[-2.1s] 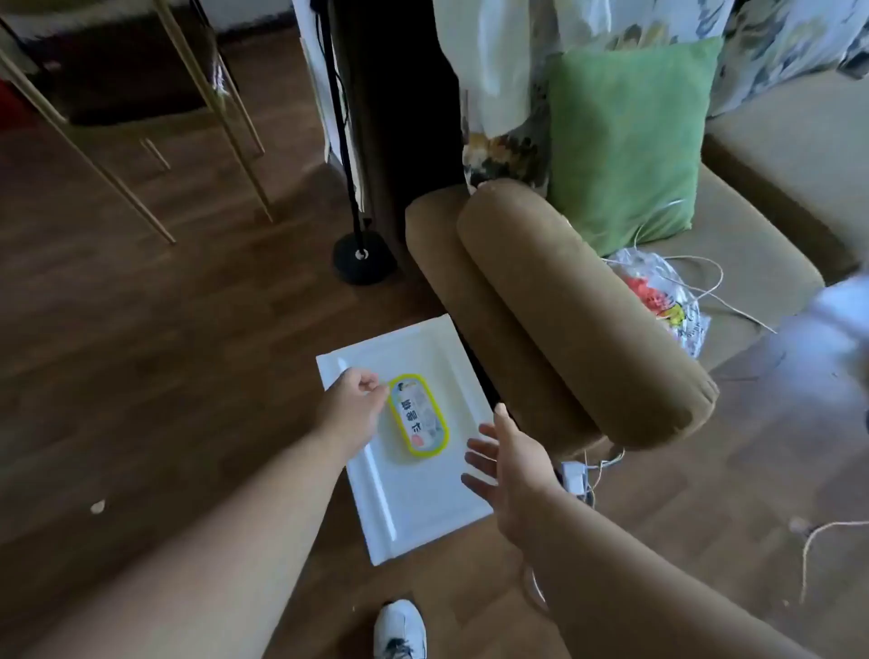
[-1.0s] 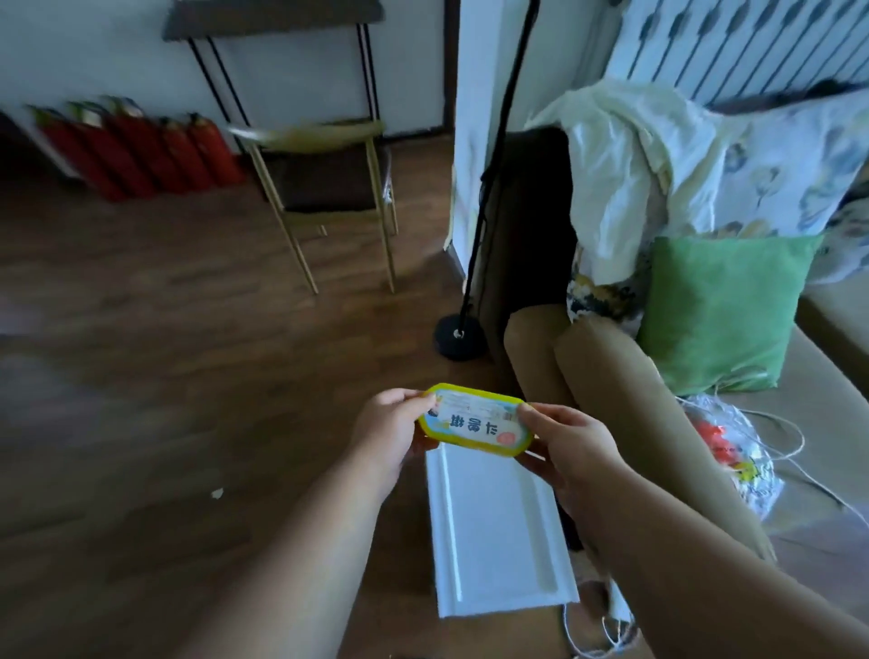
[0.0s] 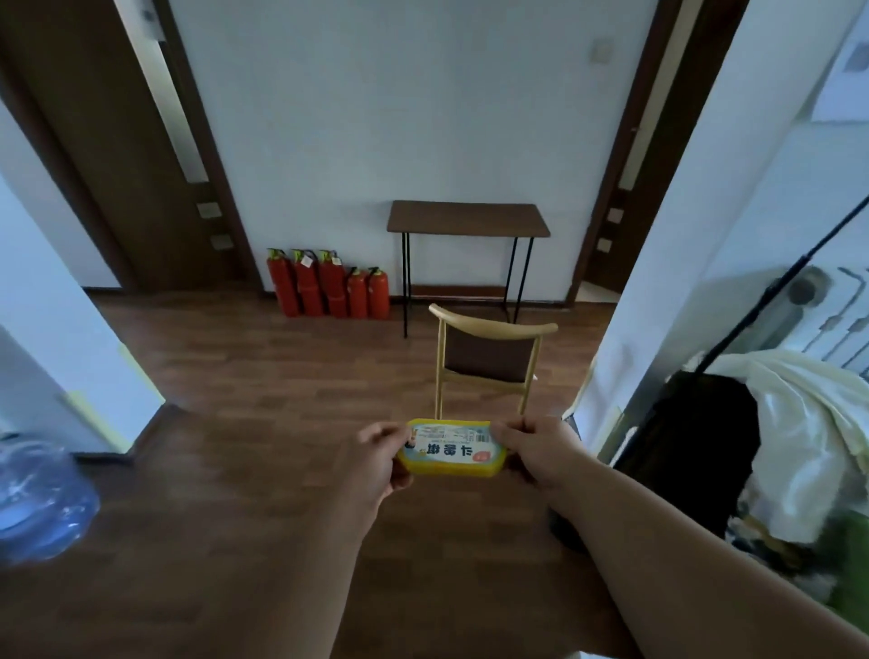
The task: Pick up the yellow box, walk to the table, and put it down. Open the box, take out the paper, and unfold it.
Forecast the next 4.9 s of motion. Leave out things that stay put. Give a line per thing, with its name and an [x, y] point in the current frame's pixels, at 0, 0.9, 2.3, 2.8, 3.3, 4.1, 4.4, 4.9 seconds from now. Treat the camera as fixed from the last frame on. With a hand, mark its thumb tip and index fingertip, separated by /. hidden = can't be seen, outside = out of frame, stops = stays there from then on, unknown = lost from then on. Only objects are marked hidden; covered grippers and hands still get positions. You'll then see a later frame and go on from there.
yellow box lid with label: [452, 444] [401, 235] [403, 163] [421, 165] [433, 165] [449, 189] stops
yellow box base: [452, 462] [402, 257] [406, 183] [425, 183] [436, 184] [451, 207] stops
left hand: [408, 432]/[412, 438] [372, 248]/[375, 255] [393, 177]/[395, 178] [414, 176]/[417, 177] [424, 181]/[426, 180] [441, 202]/[441, 198] [440, 203]/[441, 199] [451, 208]/[445, 199]
right hand: [489, 426]/[496, 441] [419, 231]/[422, 241] [422, 175]/[421, 178] [441, 180]/[440, 182] [449, 180]/[448, 180] [461, 204]/[460, 202] [460, 205]/[459, 203] [455, 211]/[461, 196]

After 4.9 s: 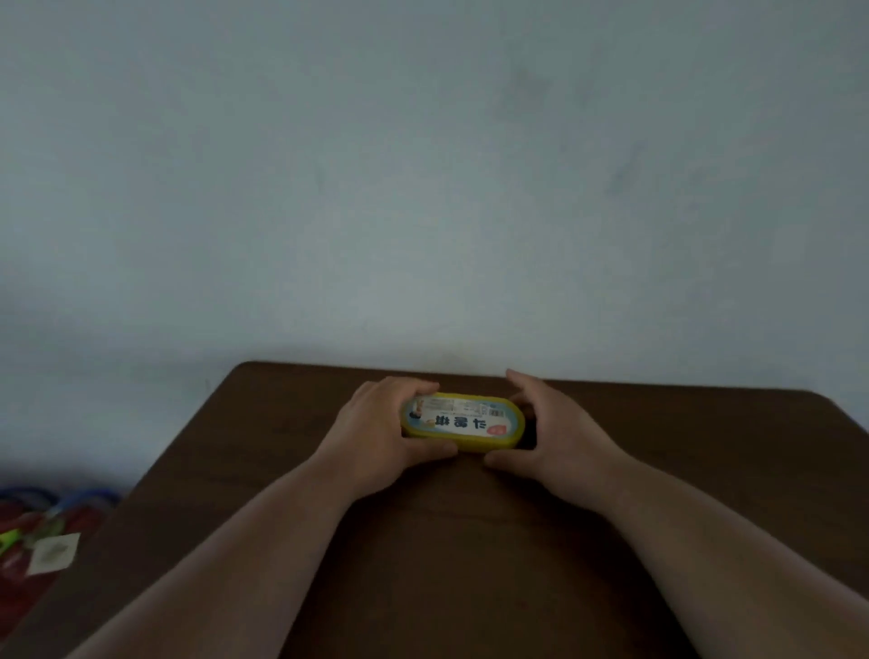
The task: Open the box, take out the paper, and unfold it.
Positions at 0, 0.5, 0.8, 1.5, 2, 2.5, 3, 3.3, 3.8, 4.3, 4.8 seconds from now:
yellow box lid with label: [462, 417] [317, 374] [329, 390] [316, 393] stops
yellow box base: [464, 440] [452, 431] [455, 432] [446, 417] stops
paper game board: hidden [461, 417] [461, 417] [439, 383] [416, 437] [471, 426] [468, 415] [463, 409] [471, 432] [489, 458] [523, 490]
left hand: [459, 447]/[435, 380] [325, 397]/[314, 370] [318, 393]/[323, 369] [411, 370]/[419, 371] [414, 370]/[407, 371] [392, 349]/[437, 388] [434, 409]/[429, 379] [408, 407]/[402, 383] [374, 425]/[370, 400] [378, 436]/[385, 411] [425, 430]/[416, 401]
right hand: [480, 461]/[506, 365] [477, 448]/[502, 365] [481, 447]/[496, 370] [485, 423]/[491, 368] [479, 379]/[476, 377] [442, 409]/[439, 417] [482, 398]/[457, 385] [506, 376]/[485, 378] [558, 369]/[549, 371] [580, 375]/[594, 408] [526, 493]/[502, 487]

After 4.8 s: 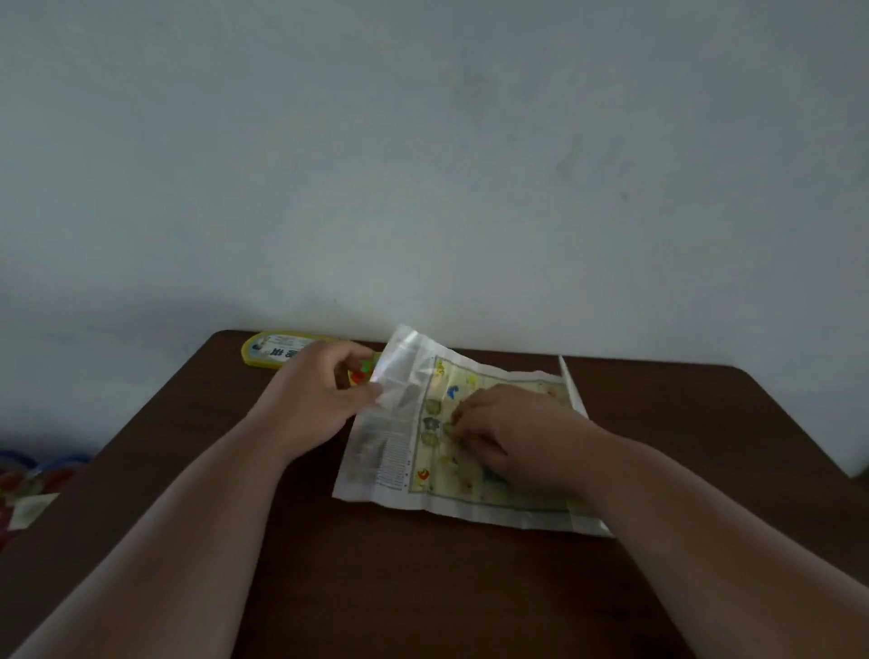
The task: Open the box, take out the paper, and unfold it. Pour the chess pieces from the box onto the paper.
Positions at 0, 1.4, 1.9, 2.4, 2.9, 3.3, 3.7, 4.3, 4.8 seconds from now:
yellow box base: [408, 372] [408, 372] [408, 372] [402, 368] [436, 389] [451, 370] [458, 362] [457, 364] [334, 364]
paper game board: [468, 438] [488, 509] [475, 493] [460, 486] [445, 470] stops
left hand: [383, 383]/[377, 359] [389, 475]/[382, 456] [348, 452]/[370, 427] [340, 446]/[365, 424] [333, 439]/[354, 414] [330, 439]/[347, 398] [330, 441]/[342, 401] [331, 440]/[346, 407] [321, 432]/[332, 409]
right hand: [469, 437]/[451, 435] [493, 473]/[513, 441] [448, 410]/[465, 371] [417, 390]/[428, 332] [476, 406]/[465, 336] [506, 371]/[476, 334] [516, 360]/[487, 320] [483, 398]/[496, 323] [345, 393]/[376, 332]

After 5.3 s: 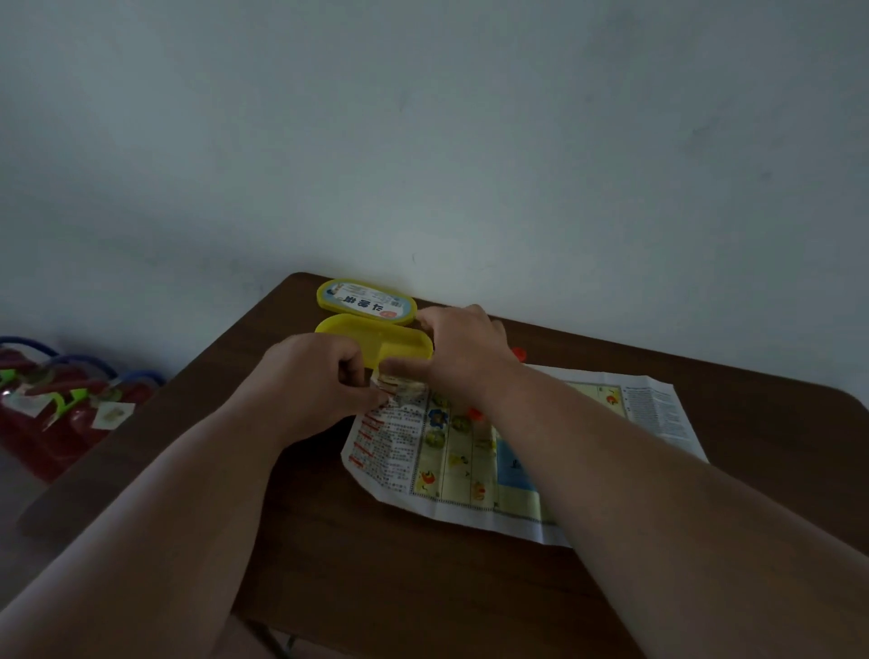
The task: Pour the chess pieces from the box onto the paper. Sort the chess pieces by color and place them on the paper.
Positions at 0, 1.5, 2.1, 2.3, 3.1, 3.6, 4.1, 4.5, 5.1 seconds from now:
yellow box base: [375, 341] [410, 340] stops
green chess piece: hidden [471, 375] [458, 392] [461, 394] [459, 393] [487, 391] [482, 398] stops
red chess piece: hidden [530, 414] [531, 422] [532, 422] [517, 428] [529, 414] [531, 407] [519, 414] [535, 400]
left hand: [386, 395]/[350, 391] [470, 378]/[486, 362] [454, 399]/[475, 377] [456, 401]/[472, 379] [463, 414]/[460, 385] [485, 401]/[483, 382] [480, 404]/[491, 383] [462, 396]/[463, 390] [489, 404]/[479, 394]
right hand: [378, 358]/[414, 324] [520, 421]/[526, 403] [516, 435]/[509, 404] [522, 428]/[515, 412] [506, 441]/[503, 421] [515, 424]/[510, 402] [517, 416]/[514, 390] [509, 422]/[505, 403] [522, 406]/[518, 384]

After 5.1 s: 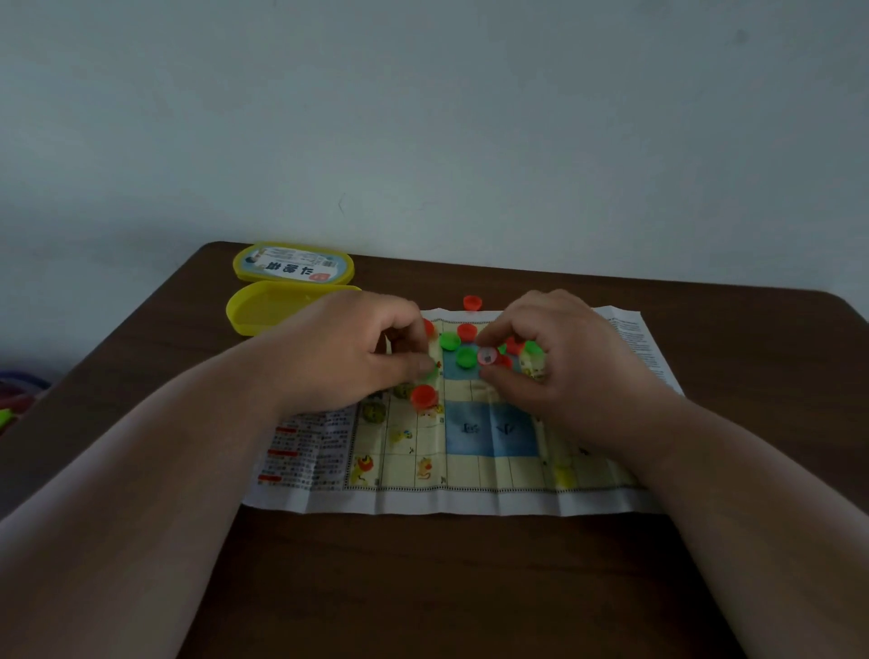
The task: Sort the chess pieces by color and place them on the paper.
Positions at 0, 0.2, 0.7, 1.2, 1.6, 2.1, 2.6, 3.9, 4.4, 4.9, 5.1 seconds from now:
green chess piece: [466, 357] [466, 357] [466, 357] [479, 355] [468, 348] [456, 339] [413, 325] [389, 420] [358, 496] [340, 486] [352, 481]
green chess piece: [467, 360] [467, 360] [467, 360] [496, 350] [502, 343] [510, 331] hidden [500, 329] [402, 435] [400, 443] [400, 443]
red chess piece: [487, 356] [490, 367] [523, 380] [532, 389] [539, 396] stops
red chess piece: [424, 397] [425, 391] [457, 394] [460, 397] stops
left hand: [439, 367]/[426, 357] [443, 417]/[432, 386] [457, 417]/[458, 380] [483, 391]/[468, 371] [490, 396]/[482, 367] [452, 358]/[465, 333] [421, 337]/[423, 315] [400, 422]/[400, 403] [364, 496]/[376, 462] [359, 487]/[361, 456] [358, 362]/[363, 357]
right hand: [476, 363]/[471, 338] [480, 378]/[477, 357] [504, 391]/[505, 367] [500, 345]/[489, 329] [508, 342]/[500, 332] [510, 320]/[495, 317] [511, 318]/[499, 319] [493, 335]/[497, 318] [403, 435]/[393, 402] [430, 371]/[409, 351] [569, 281]/[552, 282]

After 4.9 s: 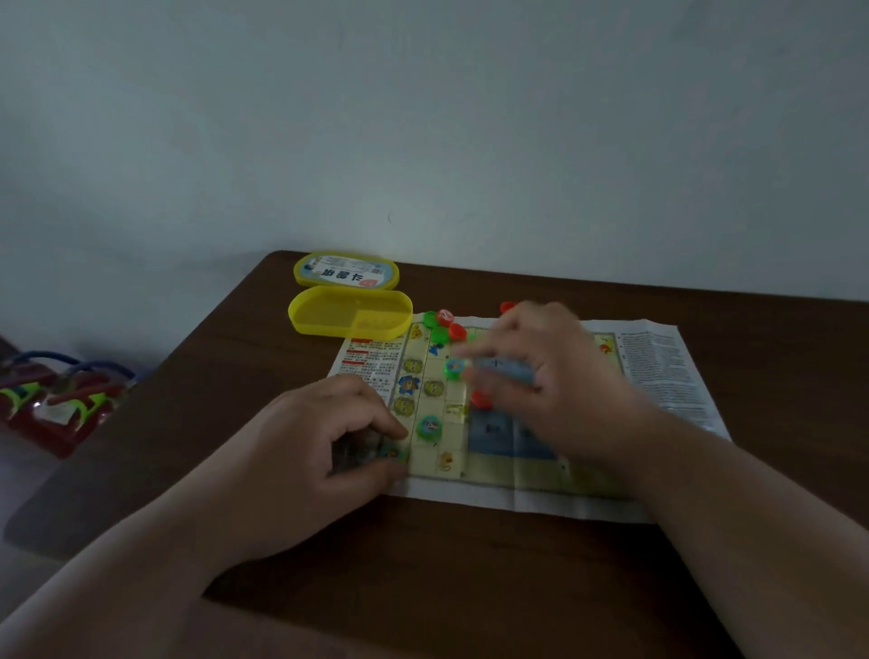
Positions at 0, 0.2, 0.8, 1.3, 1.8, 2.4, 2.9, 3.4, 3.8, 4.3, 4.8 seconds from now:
green chess piece: [439, 334] [439, 334] [421, 330] [406, 326] [401, 326] [408, 327] [471, 314] [482, 303] [483, 329] stops
green chess piece: [575, 352] [575, 352] [580, 354] [554, 311] [490, 312] [508, 325] [521, 334] [535, 333] [543, 314] [526, 309] [522, 311]
green chess piece: [430, 319] [430, 319] [430, 319] [430, 319] [430, 319] [430, 319] [430, 319] [430, 319] [430, 319] [449, 306] [435, 309]
left hand: [401, 467]/[403, 441] [402, 359]/[406, 355] [460, 329]/[460, 321] [403, 342]/[412, 322] [408, 348]/[414, 313] [418, 348]/[416, 317] [490, 330]/[482, 309] [493, 318]/[489, 299] [479, 313]/[482, 302] [451, 304]/[446, 303] [439, 319]/[446, 297]
right hand: [465, 367]/[447, 350] [600, 289]/[583, 290] [571, 359]/[571, 344] [547, 323]/[551, 310] [504, 319]/[501, 313] [494, 361]/[495, 356] [519, 321]/[512, 335] [528, 324]/[521, 333] [544, 319]/[524, 306] [523, 325]/[528, 302] [515, 331]/[516, 306]

